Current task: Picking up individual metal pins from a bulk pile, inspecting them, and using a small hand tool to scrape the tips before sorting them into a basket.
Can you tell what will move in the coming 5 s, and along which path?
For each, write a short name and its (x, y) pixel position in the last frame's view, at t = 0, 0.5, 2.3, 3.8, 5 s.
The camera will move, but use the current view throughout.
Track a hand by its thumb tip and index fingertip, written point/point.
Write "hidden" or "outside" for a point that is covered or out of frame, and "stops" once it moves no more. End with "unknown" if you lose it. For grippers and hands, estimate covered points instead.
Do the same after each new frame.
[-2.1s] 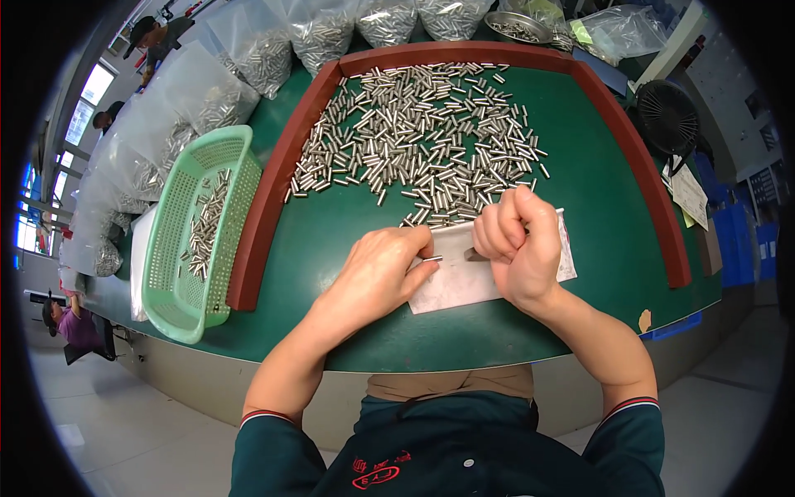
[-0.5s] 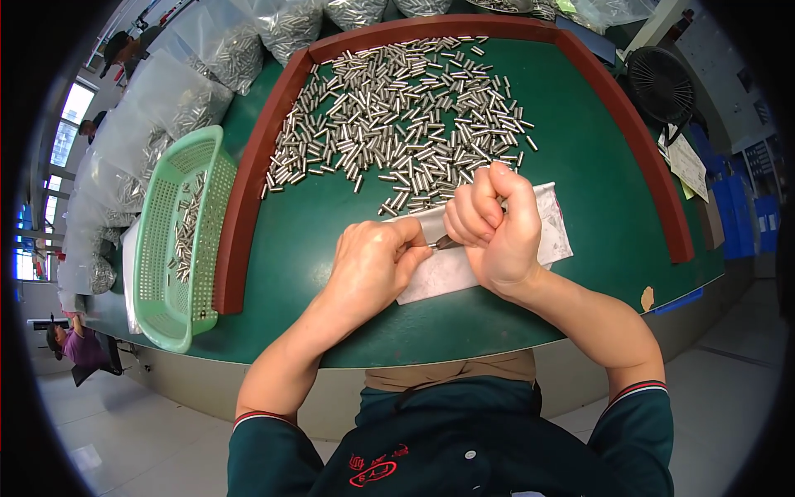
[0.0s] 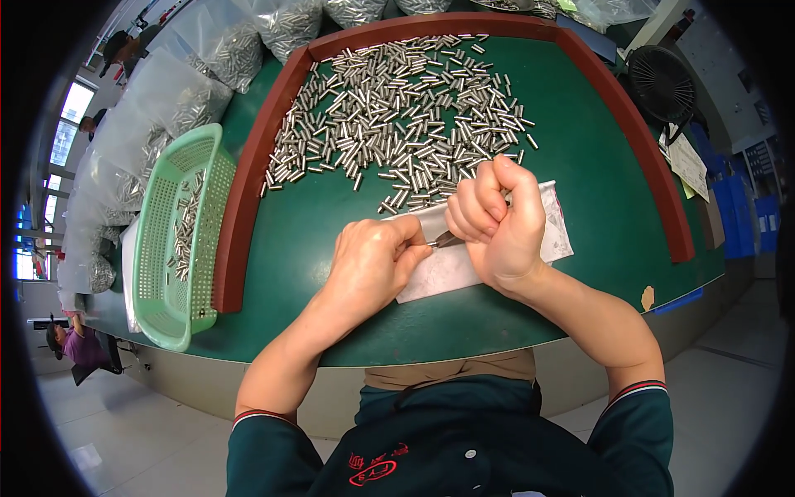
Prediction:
left hand: (421, 250)/(409, 250) (421, 253)/(409, 253) (372, 205)/(371, 193) (344, 166)/(342, 195) (362, 170)/(393, 166)

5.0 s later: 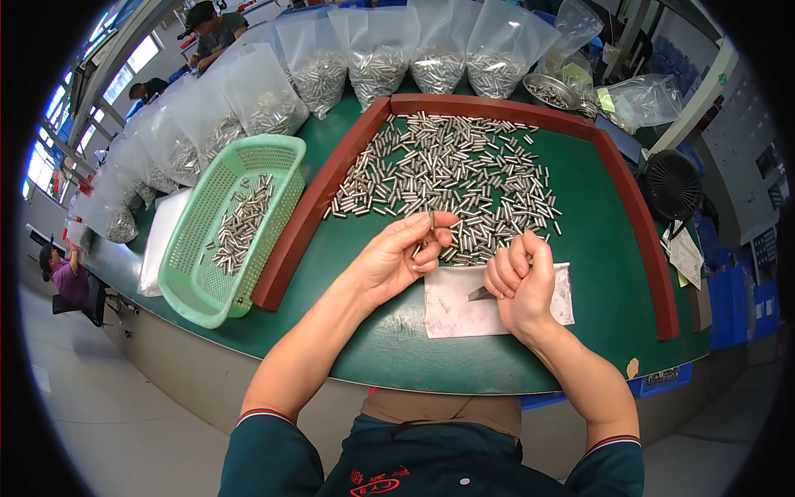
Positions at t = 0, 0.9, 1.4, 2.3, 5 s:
silver metal pin: (432, 220) (461, 297) (461, 297) (462, 298) hidden
left hand: (429, 222)/(452, 226) (449, 300)/(441, 295) (449, 299)/(441, 294) (448, 300)/(441, 296) (444, 239)/(446, 229)

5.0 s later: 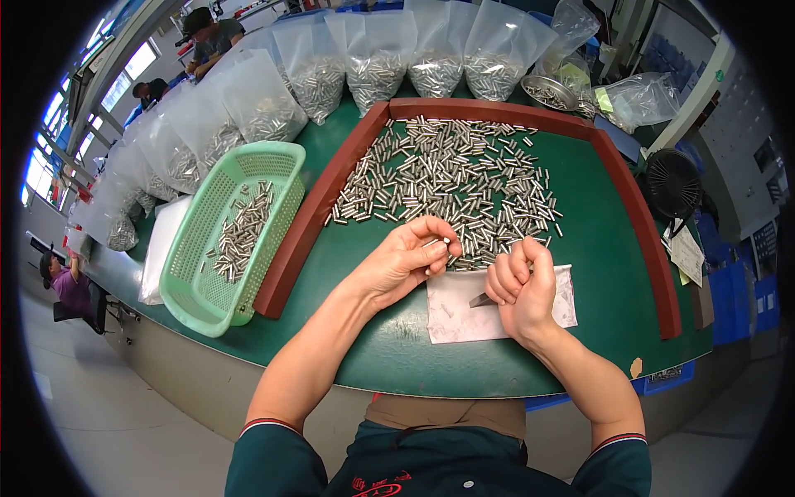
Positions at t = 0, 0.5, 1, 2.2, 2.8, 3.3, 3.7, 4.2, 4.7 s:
silver metal pin: (445, 241) (447, 239) (447, 245) (462, 303) (463, 303) (463, 301) (458, 260) (449, 253) (399, 241)
left hand: (444, 246)/(446, 235) (442, 240)/(452, 234) (446, 242)/(458, 245) (451, 307)/(442, 304) (450, 307)/(442, 306) (453, 302)/(443, 302) (450, 262)/(452, 258) (443, 245)/(455, 248) (394, 211)/(413, 222)

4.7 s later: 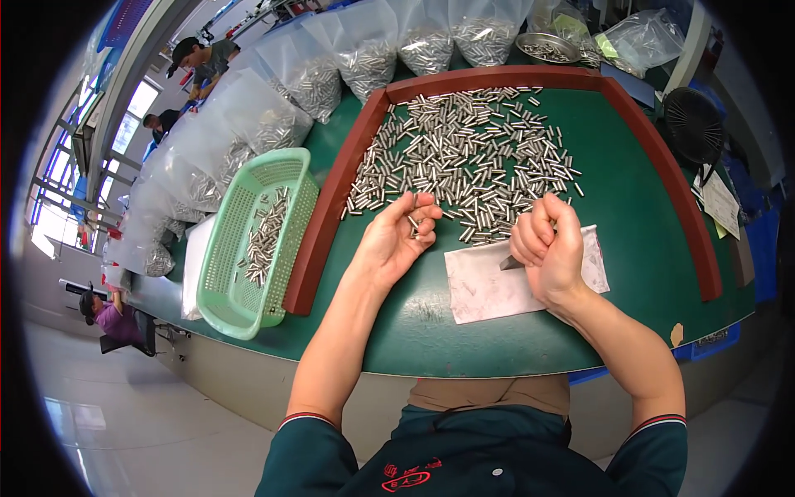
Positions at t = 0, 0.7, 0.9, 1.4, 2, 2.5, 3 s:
silver metal pin: hidden (450, 216) (453, 216) (456, 223) (432, 220) hidden hidden
left hand: (404, 193)/(425, 201) (445, 224)/(438, 219) (445, 216)/(451, 215) (450, 217)/(462, 215) (419, 193)/(440, 213) (437, 215)/(426, 208) (409, 190)/(417, 197)

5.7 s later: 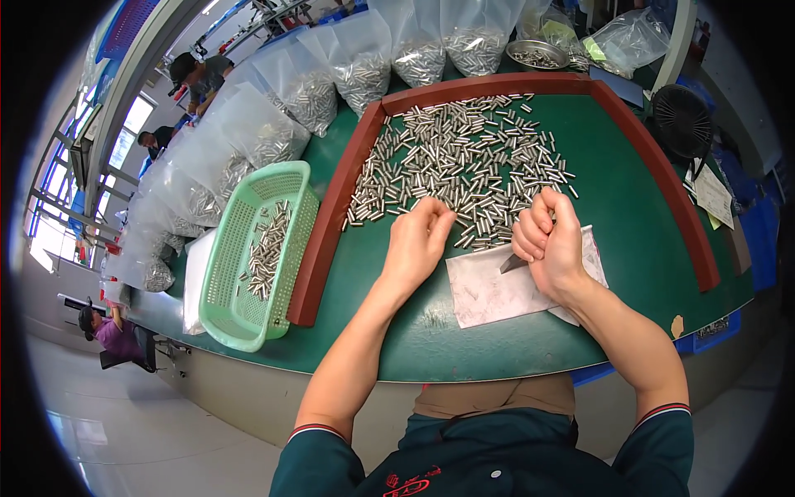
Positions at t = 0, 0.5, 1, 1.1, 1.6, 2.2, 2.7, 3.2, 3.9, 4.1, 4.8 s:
silver metal pin: hidden (451, 214) (448, 219) (454, 220) (437, 235) hidden hidden hidden hidden hidden hidden
silver metal pin: hidden hidden hidden hidden hidden (458, 240) (449, 220) (450, 222) (484, 278) stops
left hand: (447, 217)/(443, 219) (443, 219)/(445, 212) (442, 217)/(452, 217) (448, 218)/(457, 223) (421, 210)/(442, 234) (449, 244)/(444, 237) (436, 223)/(441, 215) (440, 220)/(451, 222) (477, 283)/(468, 280) stops

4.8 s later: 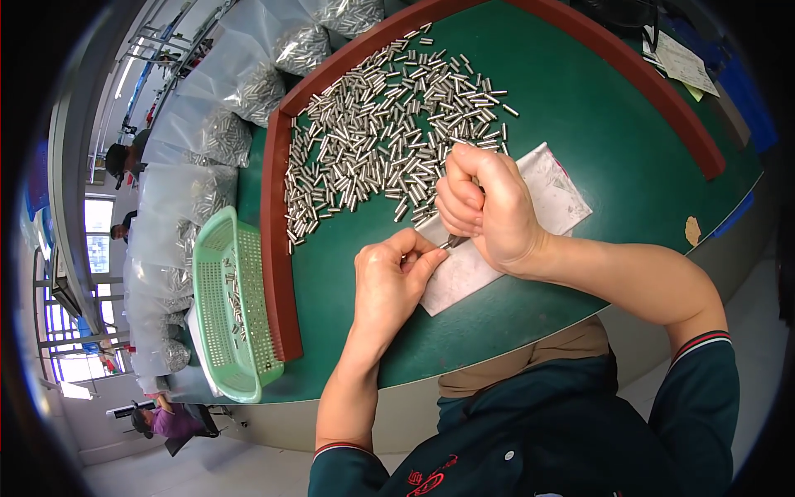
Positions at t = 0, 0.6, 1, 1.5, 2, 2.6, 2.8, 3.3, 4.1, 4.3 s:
silver metal pin: (443, 246) (445, 245) (446, 243) (381, 217) hidden hidden hidden hidden hidden hidden
silver metal pin: hidden hidden hidden hidden hidden (383, 212) (391, 214) (401, 214) (448, 246) (448, 246)
left hand: (437, 255)/(424, 258) (437, 254)/(426, 258) (441, 251)/(428, 253) (367, 219)/(371, 225) (376, 204)/(382, 220) (371, 213)/(372, 221) (376, 217)/(389, 207) (390, 218)/(406, 215) (440, 255)/(430, 255) (443, 255)/(430, 257)
right hand: (455, 145)/(483, 200) (452, 150)/(480, 202) (445, 163)/(472, 217) (448, 160)/(478, 206) (452, 147)/(480, 198) (455, 145)/(485, 194) (455, 144)/(484, 193) (455, 144)/(484, 193) (456, 147)/(485, 200) (460, 147)/(488, 199)

